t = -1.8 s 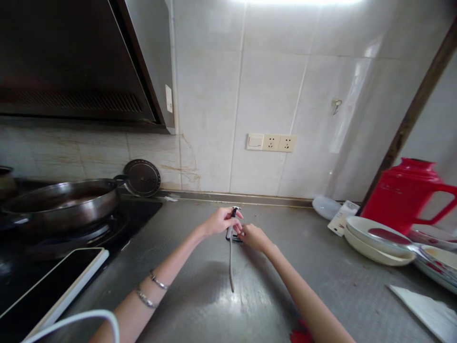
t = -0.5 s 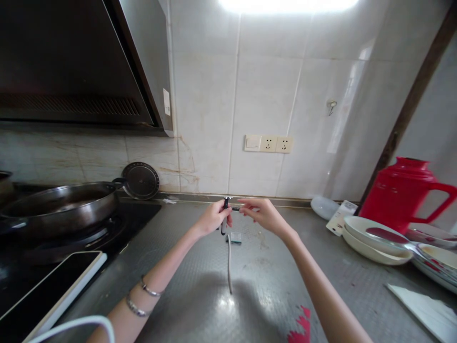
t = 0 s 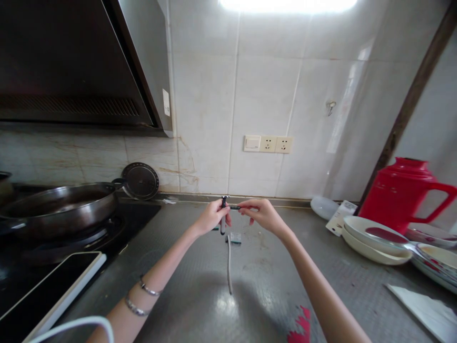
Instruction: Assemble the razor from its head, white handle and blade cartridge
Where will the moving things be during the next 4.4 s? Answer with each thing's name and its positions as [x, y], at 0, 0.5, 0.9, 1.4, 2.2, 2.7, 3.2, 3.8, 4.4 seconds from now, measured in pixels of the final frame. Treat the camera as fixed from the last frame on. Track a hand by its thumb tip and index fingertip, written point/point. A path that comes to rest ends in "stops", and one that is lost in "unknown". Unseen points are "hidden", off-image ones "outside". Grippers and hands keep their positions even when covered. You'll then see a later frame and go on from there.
dark teal blade cartridge: [235, 207] [240, 196] [237, 197] [235, 198] [232, 200] [233, 201] [233, 202] [233, 201] [226, 189]
left hand: [233, 207]/[230, 211] [236, 213]/[230, 211] [242, 218]/[233, 215] [243, 218]/[230, 218] [241, 217]/[231, 219] [238, 214]/[231, 220] [239, 214]/[232, 221] [239, 211]/[232, 219] [225, 195]/[231, 201]
right hand: [242, 211]/[236, 207] [247, 201]/[243, 197] [244, 202]/[239, 198] [243, 202]/[237, 199] [241, 203]/[236, 200] [243, 206]/[238, 203] [243, 207]/[237, 205] [241, 204]/[237, 202] [249, 197]/[246, 200]

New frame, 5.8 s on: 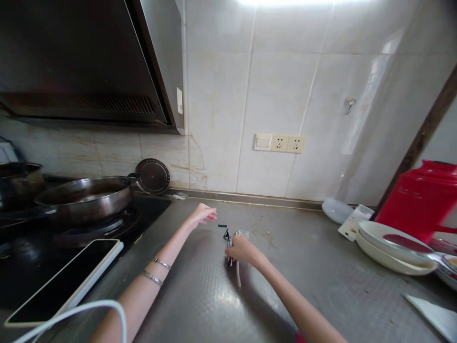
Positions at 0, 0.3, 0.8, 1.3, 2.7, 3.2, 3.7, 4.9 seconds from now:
dark teal blade cartridge: [222, 226] [222, 226] [222, 226] [223, 226] [244, 231] [247, 231] [246, 234] [246, 237]
left hand: [218, 209]/[217, 215] [218, 210]/[217, 217] [218, 221]/[219, 220] [220, 226]/[220, 228] [239, 227]/[239, 218] [242, 243]/[246, 227] [244, 242]/[244, 234] [244, 228]/[244, 215]
right hand: [231, 252]/[231, 258] [231, 253]/[232, 258] [250, 222]/[253, 232] [258, 218]/[259, 227] [251, 234]/[250, 234] [254, 233]/[252, 233] [252, 235]/[249, 234] [251, 226]/[254, 228]

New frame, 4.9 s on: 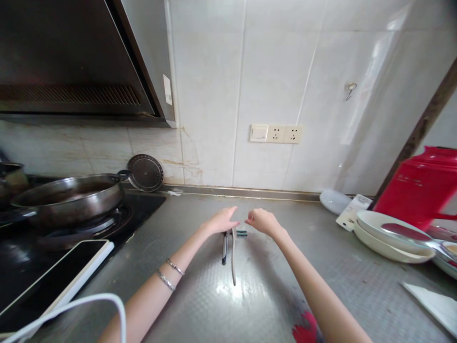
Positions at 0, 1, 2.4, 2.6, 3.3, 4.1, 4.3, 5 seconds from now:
black and silver razor handle: [225, 247] [224, 247] [293, 252] stops
long curved white handle: [233, 255] [233, 255] [234, 251] [233, 253] [266, 242] [305, 258] [305, 259] [306, 262]
dark teal blade cartridge: hidden [223, 229] [282, 231] stops
left hand: [240, 223]/[239, 209] [210, 217]/[211, 211] [235, 256]/[231, 258] [234, 255]/[231, 258] [266, 247]/[262, 247] [238, 240]/[236, 222] [240, 241]/[239, 223] [246, 239]/[245, 222]
right hand: [246, 221]/[249, 222] [230, 250]/[227, 252] [289, 249]/[296, 258] [288, 245]/[293, 251] [263, 234]/[268, 247] [301, 249]/[309, 258] [298, 249]/[309, 259] [297, 239]/[299, 239]

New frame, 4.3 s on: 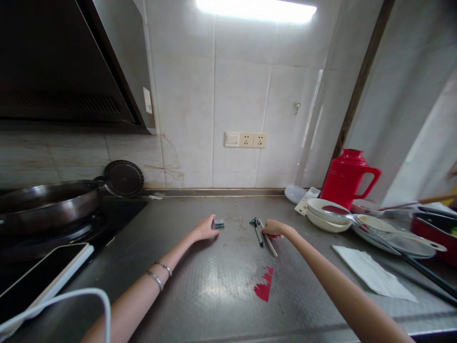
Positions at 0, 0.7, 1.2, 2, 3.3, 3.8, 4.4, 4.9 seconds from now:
dark teal blade cartridge: [219, 225] [224, 224] [247, 230] [273, 231] stops
clear plastic cartridge case: [218, 224] [223, 224] [246, 230] [273, 231] stops
left hand: [218, 232]/[217, 218] [222, 230]/[222, 216] [246, 239]/[245, 219] [192, 217]/[193, 219] [190, 226]/[188, 232] stops
right hand: [264, 233]/[271, 238] [262, 224]/[264, 225] [251, 241]/[246, 226] [278, 239]/[272, 228] [224, 231]/[228, 238] [224, 230]/[228, 238] [245, 213]/[248, 222] [261, 240]/[264, 244]

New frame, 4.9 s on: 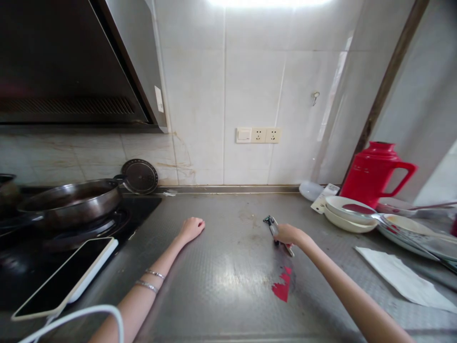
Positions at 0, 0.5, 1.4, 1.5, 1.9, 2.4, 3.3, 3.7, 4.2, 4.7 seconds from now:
black and silver razor handle: [273, 231] [260, 227] [234, 220] [233, 219] [214, 222] [217, 224] [217, 223] [217, 223] [218, 223] [221, 225]
long curved white handle: [283, 242] [283, 242] [283, 242] [283, 242] [283, 242] [282, 237] [250, 226] [229, 232] stops
dark teal blade cartridge: [267, 219] [254, 216] [230, 209] [229, 210] [213, 210] [216, 214] stops
left hand: [204, 222]/[202, 230] [204, 221]/[202, 229] [239, 220]/[233, 232] [236, 220]/[232, 231] [218, 218]/[214, 224] [220, 222]/[216, 225] [220, 222]/[216, 226] [220, 222]/[218, 225] [223, 221]/[218, 226] [212, 214]/[209, 223]

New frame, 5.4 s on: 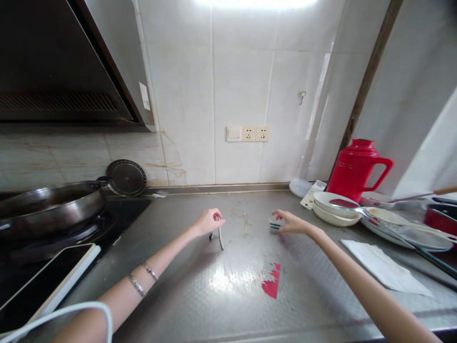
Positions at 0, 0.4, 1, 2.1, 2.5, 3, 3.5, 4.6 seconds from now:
black and silver razor handle: [211, 234] [211, 234] [211, 234] [211, 234] [211, 234] [211, 234] [211, 234] [208, 221]
dark teal blade cartridge: [275, 225] [249, 224] [234, 227] [228, 226] stops
clear plastic cartridge case: [275, 225] [249, 224] [233, 226] [228, 224] stops
left hand: [224, 221]/[222, 220] [243, 234]/[241, 218] [232, 235]/[231, 223] [225, 224]/[223, 216] [194, 218]/[194, 223] [194, 220]/[193, 225] [194, 221]/[194, 226] [213, 220]/[210, 224]
right hand: [282, 231]/[272, 216] [257, 232]/[246, 215] [241, 234]/[232, 218] [257, 218]/[258, 220] [257, 219]/[261, 228] stops

